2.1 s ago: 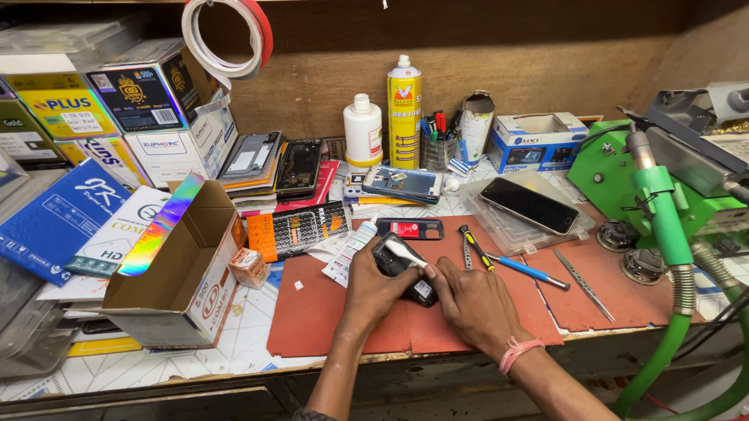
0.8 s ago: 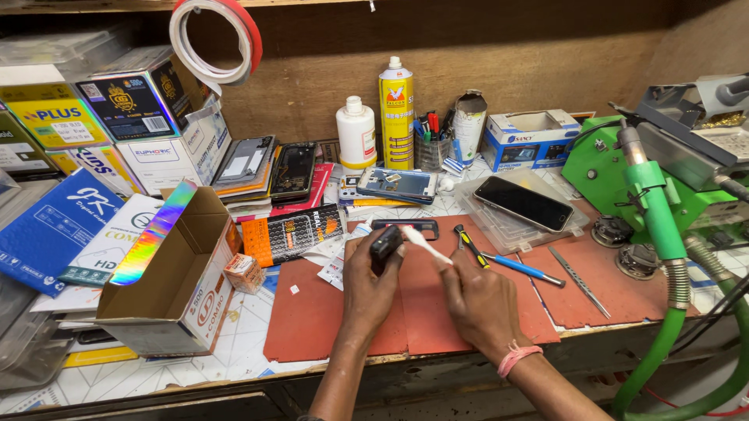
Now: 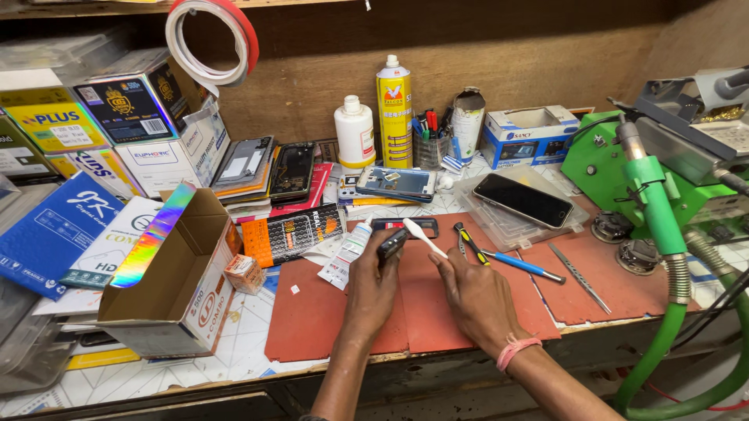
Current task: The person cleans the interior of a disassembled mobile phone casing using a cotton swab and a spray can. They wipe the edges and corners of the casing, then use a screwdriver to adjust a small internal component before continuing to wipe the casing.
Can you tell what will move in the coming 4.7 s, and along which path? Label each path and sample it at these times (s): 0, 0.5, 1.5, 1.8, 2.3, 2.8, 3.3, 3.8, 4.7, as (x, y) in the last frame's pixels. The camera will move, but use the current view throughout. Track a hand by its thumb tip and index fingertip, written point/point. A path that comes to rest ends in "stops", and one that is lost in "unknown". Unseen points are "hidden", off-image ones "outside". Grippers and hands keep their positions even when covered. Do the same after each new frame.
white and red toothbrush: (437, 249) (443, 246) (435, 248) (435, 249) (439, 246) (438, 249) (425, 257) (408, 273) (431, 252)
left hand: (396, 252)/(397, 234) (399, 247)/(394, 231) (406, 253)/(404, 242) stops
right hand: (438, 263)/(446, 266) (444, 255)/(454, 266) (438, 257)/(449, 271) (438, 259)/(450, 272) (440, 259)/(450, 270) (438, 260)/(451, 273) (429, 268)/(444, 279) (416, 284)/(432, 288) (430, 263)/(446, 277)

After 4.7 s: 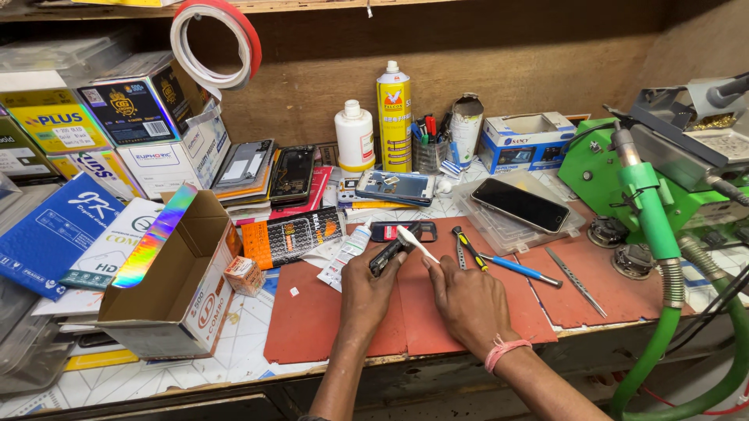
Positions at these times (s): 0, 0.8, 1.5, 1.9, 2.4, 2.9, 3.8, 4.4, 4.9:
black keypad phone body: (393, 250) (395, 254) (390, 253) (386, 253) (386, 253) (395, 256) (399, 255) (419, 272) (416, 273)
white and red toothbrush: (428, 254) (414, 270) (429, 256) (429, 258) (431, 253) (468, 237) (456, 239) stops
left hand: (402, 257)/(399, 248) (405, 261)/(401, 254) (405, 258)/(398, 251) (400, 250)/(389, 245) (400, 251)/(393, 249) (397, 259)/(388, 239) (400, 272)/(384, 251) (411, 288)/(404, 250) (416, 292)/(407, 251)
right hand: (427, 265)/(443, 278) (417, 278)/(436, 288) (429, 264)/(448, 278) (430, 268)/(445, 278) (433, 265)/(444, 274) (476, 263)/(481, 227) (475, 262)/(473, 248) (459, 268)/(467, 255) (449, 271)/(444, 259)

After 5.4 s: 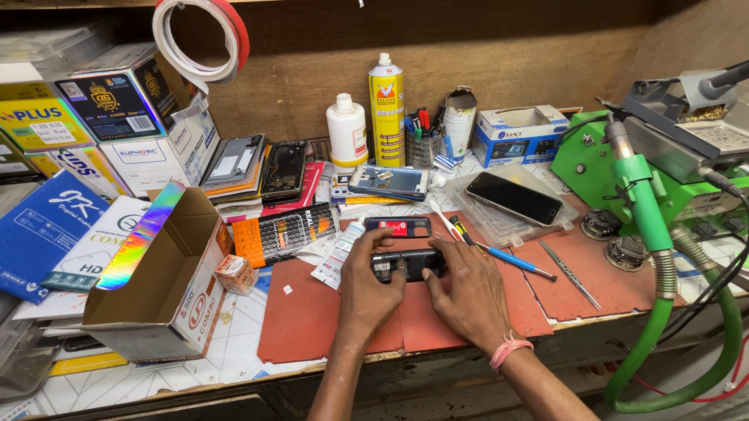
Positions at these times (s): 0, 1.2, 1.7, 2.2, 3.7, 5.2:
black keypad phone body: (407, 264) (396, 278) (407, 282) (410, 282) (412, 271) (412, 271)
red phone battery: (393, 228) (393, 228) (393, 228) (393, 228) (393, 228) (445, 274)
left hand: (399, 265)/(391, 230) (387, 261)/(387, 244) (394, 267)/(396, 261) (373, 254)/(369, 259) (398, 247)/(394, 240) (438, 277)/(440, 258)
right hand: (428, 274)/(434, 240) (425, 266)/(435, 256) (424, 273)/(432, 254) (434, 265)/(435, 250) (463, 262)/(470, 246) (472, 263)/(476, 240)

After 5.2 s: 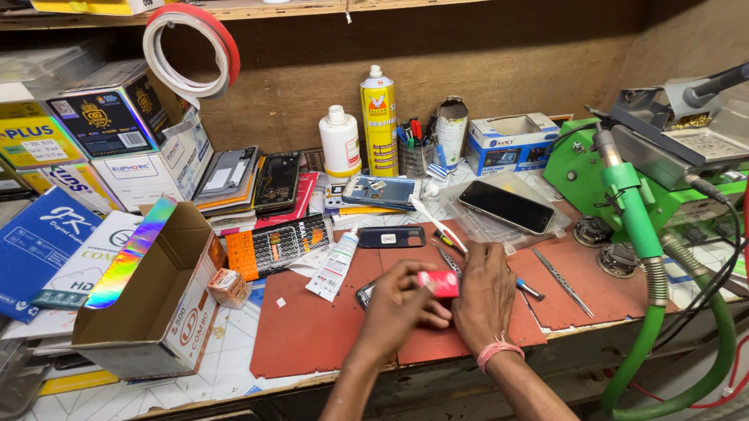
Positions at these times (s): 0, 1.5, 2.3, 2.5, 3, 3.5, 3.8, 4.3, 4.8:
white and red toothbrush: (447, 233) (403, 264) (408, 258) (430, 239) (463, 249) stops
red phone battery: (438, 283) (369, 251) (372, 251) (372, 249) (389, 253) (397, 253) (393, 250) (392, 258) (411, 249)
perforated metal tweezers: (449, 260) (449, 260) (449, 260) (449, 260) (449, 260) (449, 260) (449, 260) (437, 269) (429, 267)
left hand: (432, 286)/(433, 267) (375, 253)/(372, 250) (378, 251)/(373, 250) (379, 248)/(371, 245) (396, 254)/(387, 246) (401, 258)/(395, 250) (393, 256)/(390, 255) (391, 256)/(386, 249) (403, 256)/(400, 251)
right hand: (465, 271)/(469, 248) (417, 277)/(438, 290) (422, 271)/(440, 285) (446, 259)/(453, 261) (476, 268)/(474, 241) (455, 271)/(452, 257) (454, 272)/(452, 255) (451, 272)/(443, 254) (436, 269)/(436, 245)

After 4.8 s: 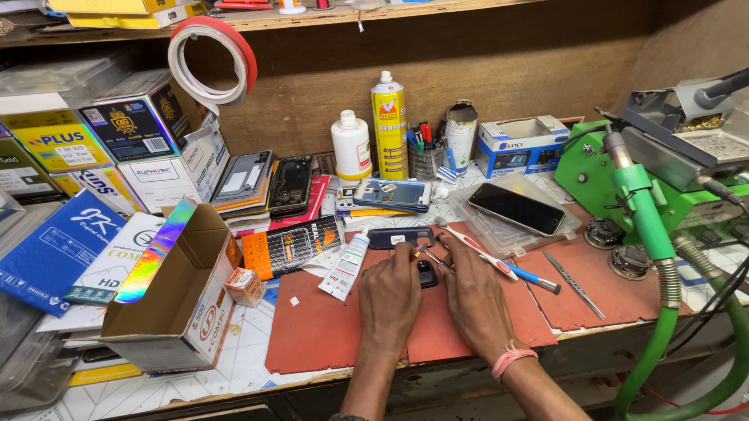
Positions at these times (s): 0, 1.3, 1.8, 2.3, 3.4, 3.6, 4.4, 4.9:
perforated metal tweezers: (437, 260) (430, 265) (429, 264) (429, 265) (428, 266) (429, 265) (430, 271) (435, 280)
right hand: (443, 269)/(443, 246) (438, 274)/(434, 264) (438, 274)/(434, 263) (438, 276)/(434, 265) (438, 275)/(433, 263) (438, 276)/(434, 264) (436, 278)/(434, 267) (430, 280)/(429, 268)

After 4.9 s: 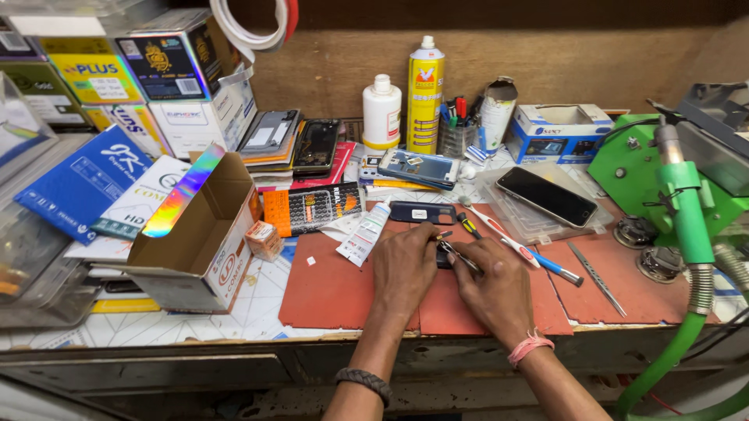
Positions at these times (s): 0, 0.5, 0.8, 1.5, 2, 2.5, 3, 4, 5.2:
perforated metal tweezers: (460, 256) (452, 250) stops

